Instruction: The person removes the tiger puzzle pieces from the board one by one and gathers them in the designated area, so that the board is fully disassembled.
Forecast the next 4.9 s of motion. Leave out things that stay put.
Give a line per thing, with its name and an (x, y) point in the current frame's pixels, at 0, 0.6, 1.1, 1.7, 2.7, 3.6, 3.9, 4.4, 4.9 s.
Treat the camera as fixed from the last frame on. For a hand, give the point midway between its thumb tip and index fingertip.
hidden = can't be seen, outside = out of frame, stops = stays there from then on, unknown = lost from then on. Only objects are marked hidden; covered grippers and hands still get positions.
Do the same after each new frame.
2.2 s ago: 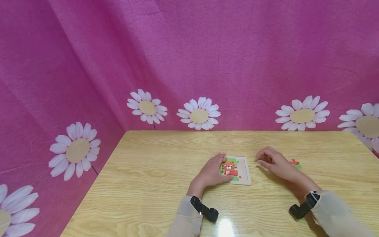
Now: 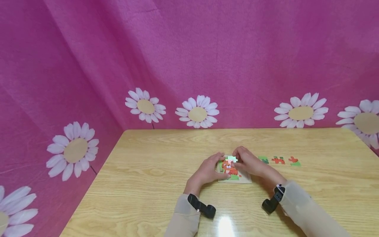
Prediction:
green puzzle piece with orange tiger head top: (232, 159) (231, 160) (231, 159) (232, 159) (241, 163) (255, 168) (260, 169) (265, 171) (266, 171)
right hand: (233, 158) (234, 158) (236, 155) (237, 155) (246, 159) (259, 163) (263, 164) (268, 166) (268, 167)

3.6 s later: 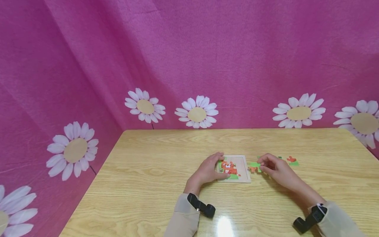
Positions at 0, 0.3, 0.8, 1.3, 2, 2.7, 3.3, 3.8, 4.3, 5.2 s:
green puzzle piece with orange tiger head top: (254, 167) (259, 168) (264, 170) (265, 170) (266, 171) stops
right hand: (258, 163) (262, 164) (267, 166) (267, 167) (268, 167) (269, 168) (269, 168) (266, 167) (254, 166) (233, 164)

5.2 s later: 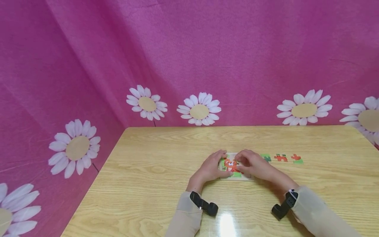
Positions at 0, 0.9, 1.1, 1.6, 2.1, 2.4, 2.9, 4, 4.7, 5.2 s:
orange puzzle piece with tiger face: (233, 165) (233, 165) (233, 164) (234, 165) (234, 165) (235, 165) (236, 165) (246, 165) (255, 168) (263, 169)
right hand: (236, 162) (234, 161) (235, 161) (235, 161) (237, 160) (238, 158) (238, 158) (248, 159) (257, 161) (263, 162)

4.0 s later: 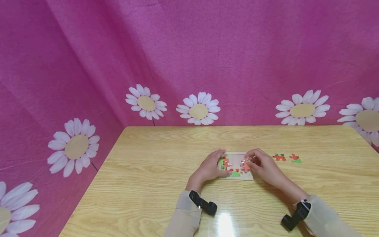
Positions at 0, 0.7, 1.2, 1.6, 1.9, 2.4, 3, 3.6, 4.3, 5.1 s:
orange puzzle piece with tiger face: (245, 165) (254, 167) (261, 168) (269, 170) (274, 171) (281, 171) (287, 171) stops
right hand: (247, 159) (255, 161) (262, 161) (269, 163) (274, 164) (281, 164) (287, 163) (285, 162) (282, 163) (281, 163)

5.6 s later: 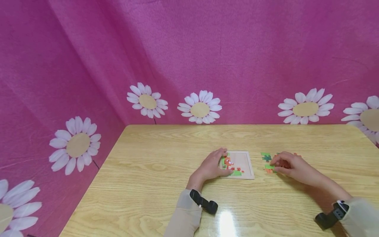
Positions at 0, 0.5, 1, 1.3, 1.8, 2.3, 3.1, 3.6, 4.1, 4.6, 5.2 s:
right hand: (271, 164) (257, 164) (246, 166) (241, 168) (237, 168) (237, 169) (237, 169) (238, 170) (238, 168) (239, 166) (244, 165)

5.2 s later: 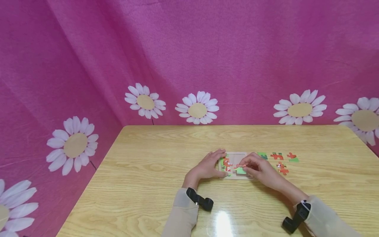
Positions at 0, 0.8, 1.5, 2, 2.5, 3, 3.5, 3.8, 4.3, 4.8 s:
green puzzle piece with orange tiger paws: (240, 169) (248, 168) (259, 168) (268, 167) (278, 167) (287, 166) (293, 167) (296, 167) stops
right hand: (241, 164) (249, 164) (259, 163) (267, 162) (278, 163) (286, 161) (292, 161) (295, 161) stops

